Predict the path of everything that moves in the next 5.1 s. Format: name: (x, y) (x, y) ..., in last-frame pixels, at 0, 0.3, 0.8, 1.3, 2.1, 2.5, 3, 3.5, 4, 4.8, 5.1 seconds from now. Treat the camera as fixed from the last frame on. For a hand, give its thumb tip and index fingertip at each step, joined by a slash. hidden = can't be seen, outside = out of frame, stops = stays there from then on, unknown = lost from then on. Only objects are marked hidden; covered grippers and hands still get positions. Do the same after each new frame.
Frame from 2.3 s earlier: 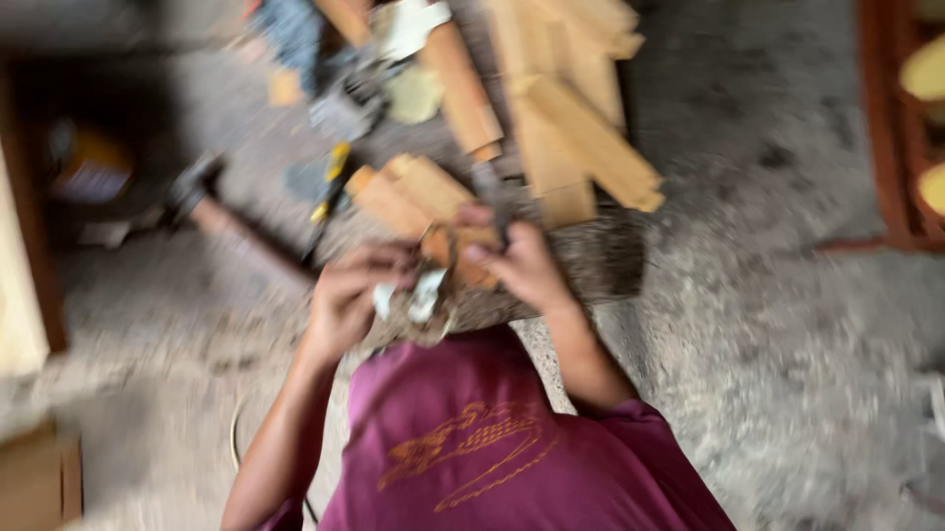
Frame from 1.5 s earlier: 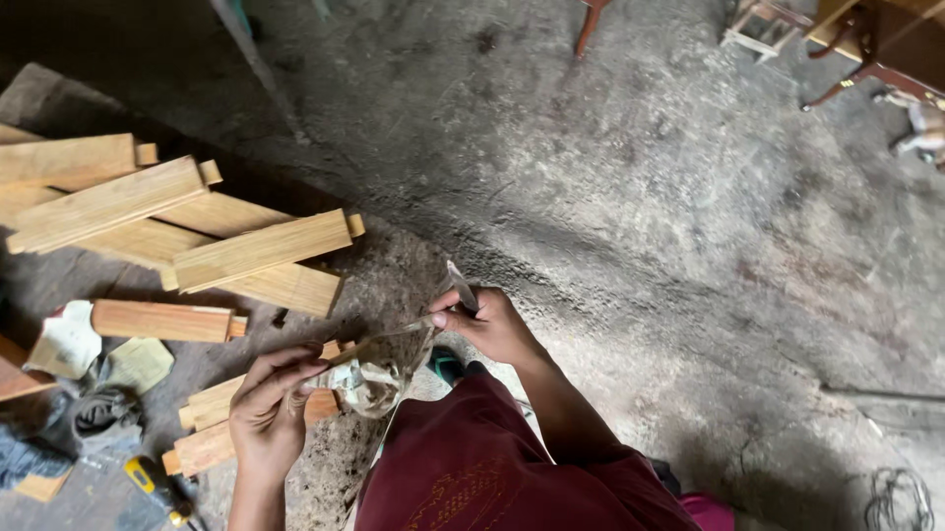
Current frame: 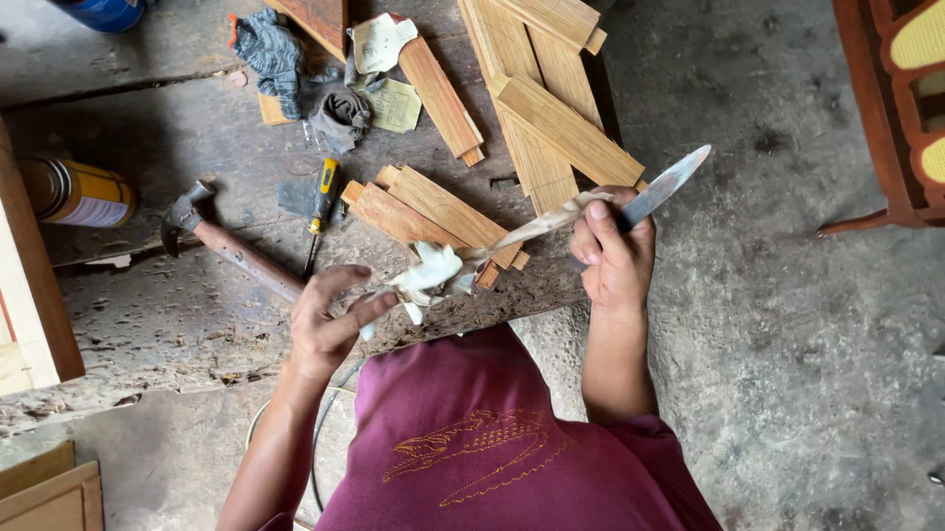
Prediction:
steel knife blade: (660, 190) (608, 182) (604, 187) (655, 180) (655, 188) (638, 170) (639, 181) (630, 193) (634, 169) (516, 239) (502, 236)
crumpled wad of masking tape: (428, 276) (477, 245) (481, 289) (485, 289) (469, 305) (455, 289) (458, 275) (475, 244) (466, 300) hidden hidden
strip of masking tape: (543, 224) (524, 219) (512, 230) (536, 230) (521, 235) (516, 231) (519, 232) (520, 226) (529, 211) (475, 248) (471, 246)
left hand: (392, 301)/(398, 298) (377, 284)/(384, 261) (491, 263)/(489, 246) (485, 275)/(484, 248) (466, 266)/(464, 257) (462, 307)/(452, 252) (450, 285)/(435, 242) (498, 250)/(475, 213) (480, 260)/(480, 248) (466, 264)/(457, 250) (461, 254)/(454, 247)
right hand: (599, 206)/(601, 197) (541, 211)/(540, 202) (534, 212)/(539, 201) (580, 210)/(580, 199) (584, 202)/(583, 197) (564, 194)/(566, 185) (579, 205)/(579, 194) (556, 218)/(561, 205) (573, 192)/(577, 183) (485, 252)/(483, 236) (474, 246)/(477, 239)

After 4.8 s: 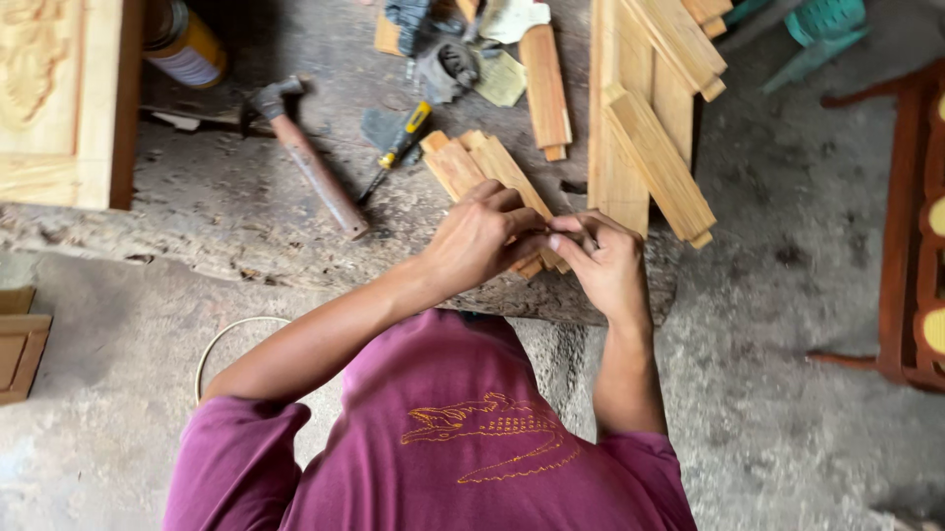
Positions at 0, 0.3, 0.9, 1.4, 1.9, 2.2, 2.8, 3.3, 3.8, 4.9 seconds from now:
steel knife blade: (588, 236) (581, 227) (639, 240) (771, 291) (741, 229) (713, 227) (604, 231) (427, 346) (238, 391) (164, 324)
crumpled wad of masking tape: hidden hidden (558, 200) (472, 60) (521, 123) stops
strip of masking tape: (548, 230) (546, 226) (576, 222) (666, 263) (644, 250) (635, 264) (521, 283) (379, 387) (196, 443) (160, 387)
left hand: (537, 241)/(533, 225) (534, 231)/(528, 222) (567, 211)/(562, 188) (492, 83)/(483, 76) (550, 143)/(571, 79) (640, 245)/(639, 223) (516, 292)/(513, 283) (351, 397)/(364, 379) (179, 469)/(187, 459) (144, 400)/(165, 390)
right hand: (553, 238)/(558, 222) (548, 227)/(556, 221) (582, 222)/(595, 219) (691, 241)/(695, 244) (680, 229)/(686, 210) (651, 240)/(655, 220) (564, 259)/(557, 223) (391, 384)/(393, 370) (220, 436)/(228, 424) (172, 385)/(162, 374)

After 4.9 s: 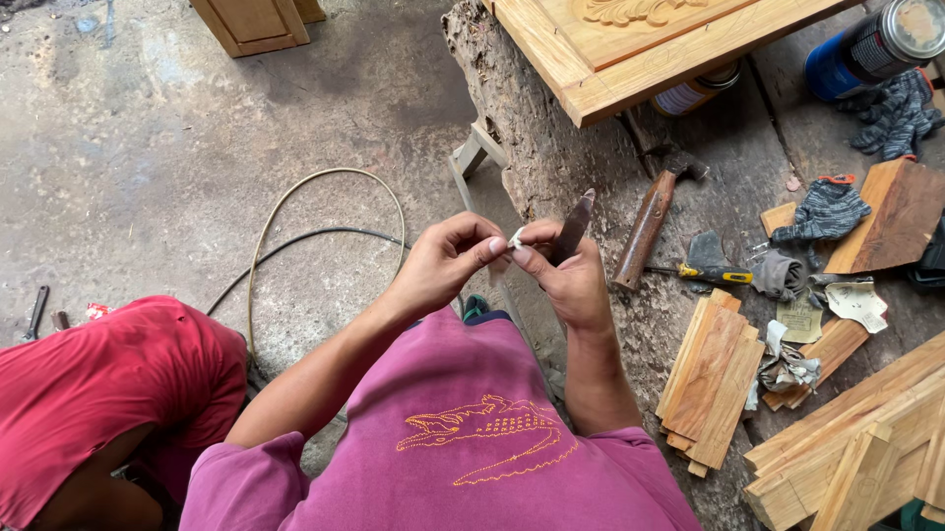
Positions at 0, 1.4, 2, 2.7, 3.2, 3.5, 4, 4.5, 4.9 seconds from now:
steel knife blade: (573, 229) (527, 232) (513, 228) (502, 251) (511, 227) (507, 216) (417, 190) (250, 147) (193, 67)
strip of masking tape: (511, 246) (480, 267) (463, 263) (465, 238) (468, 252) (432, 242) (345, 209) (209, 171) (158, 82)
left hand: (501, 243)/(502, 248) (469, 254)/(469, 251) (453, 262)/(452, 258) (451, 241)/(445, 236) (459, 248)/(460, 240) (410, 236)/(413, 232) (317, 208)/(313, 196) (189, 176)/(180, 154) (146, 88)/(143, 73)
right hand: (519, 255)/(521, 242) (490, 257)/(489, 244) (480, 249)/(474, 236) (472, 246)/(476, 241) (471, 241)/(471, 235) (477, 241)/(466, 217) (380, 223)/(383, 214) (226, 180)/(231, 169) (176, 88)/(178, 81)

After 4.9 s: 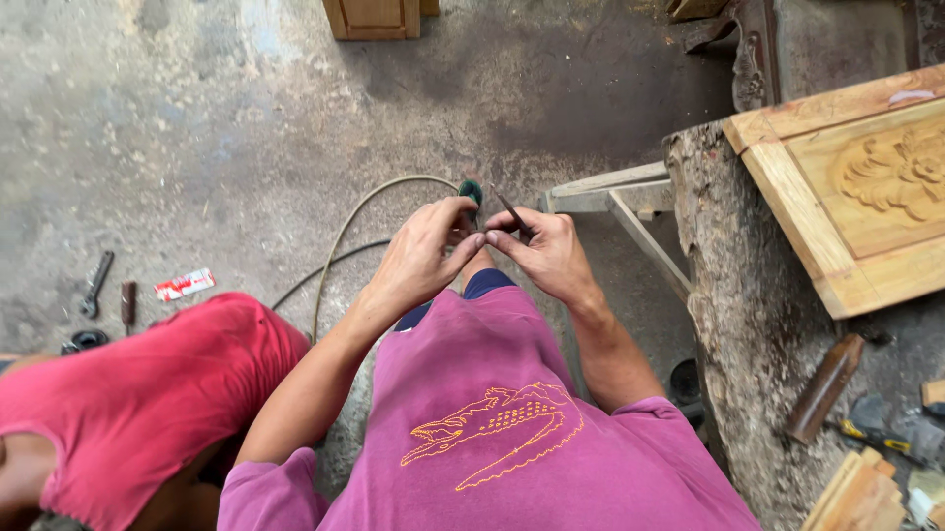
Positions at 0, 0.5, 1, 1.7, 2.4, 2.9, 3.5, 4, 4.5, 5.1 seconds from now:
steel knife blade: (512, 215) (562, 28) outside outside outside outside outside outside outside outside
strip of masking tape: (480, 229) (539, 14) outside outside outside outside outside outside outside outside
left hand: (478, 241)/(472, 221) (538, 20)/(536, 17) outside outside outside outside outside outside outside outside
right hand: (492, 234)/(489, 223) (542, 23)/(554, 10) outside outside outside outside outside outside outside outside

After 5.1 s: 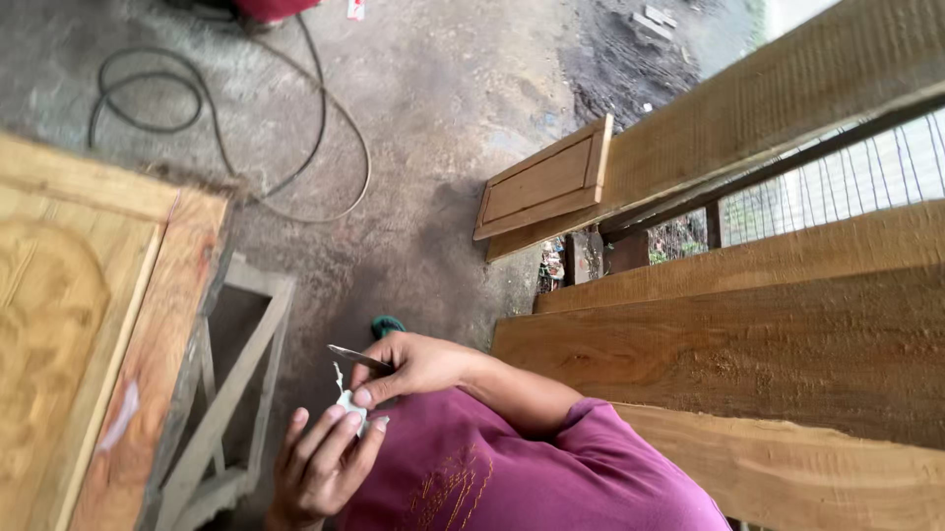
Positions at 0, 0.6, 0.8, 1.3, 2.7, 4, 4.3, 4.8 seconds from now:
steel knife blade: (363, 360) (433, 174) (417, 167) (373, 216) (363, 210) (334, 210) stops
strip of masking tape: (350, 407) (394, 212) (385, 211) (321, 245) (298, 245) stops
left hand: (368, 425)/(383, 422) (333, 271)/(314, 249) (329, 222)/(319, 209) (311, 239)/(304, 236) (296, 244)/(287, 244) (286, 243)/(301, 237) (298, 243)/(294, 239) (313, 253)/(304, 254)
right hand: (360, 401)/(356, 402) (411, 198)/(413, 201) (394, 197)/(394, 199) (342, 244)/(340, 235) (335, 231)/(331, 224) (316, 230)/(318, 234) (316, 234)/(320, 238) (313, 236)/(313, 229)

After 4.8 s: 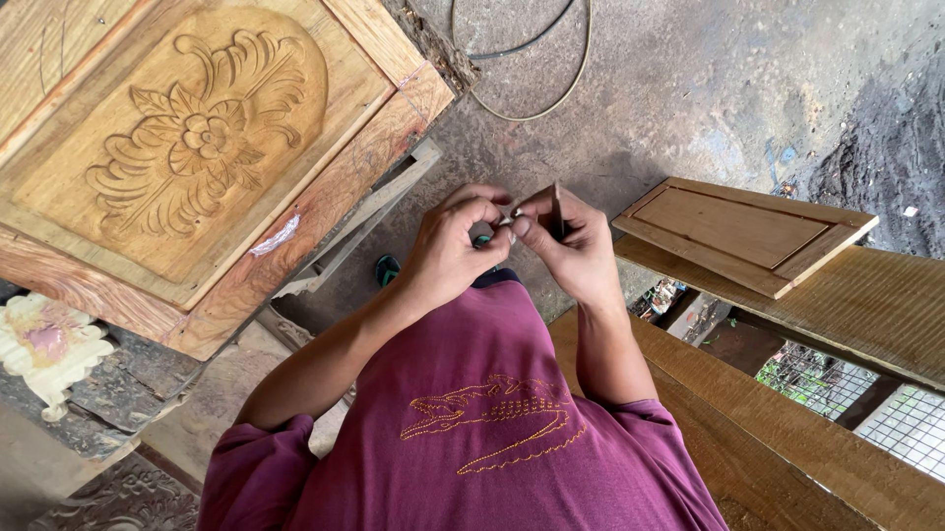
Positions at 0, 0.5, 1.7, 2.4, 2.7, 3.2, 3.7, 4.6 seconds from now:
steel knife blade: (557, 212) (641, 179) (563, 229) (572, 215) (565, 219) (566, 237) (571, 233) (610, 194)
strip of masking tape: (505, 221) (484, 220) (506, 212) (509, 233) (512, 229) (513, 252) (517, 241) (550, 210)
left hand: (505, 232)/(497, 226) (477, 212)/(486, 201) (509, 234)/(507, 222) (502, 244)/(504, 243) (512, 251)/(504, 250) (500, 272)/(497, 270) (510, 260)/(506, 259) (529, 243)/(515, 217)
right hand: (520, 224)/(522, 210) (601, 172)/(599, 174) (517, 238)/(517, 232) (528, 232)/(529, 226) (527, 236)/(527, 233) (531, 253)/(529, 252) (529, 248)/(526, 247) (579, 203)/(577, 204)

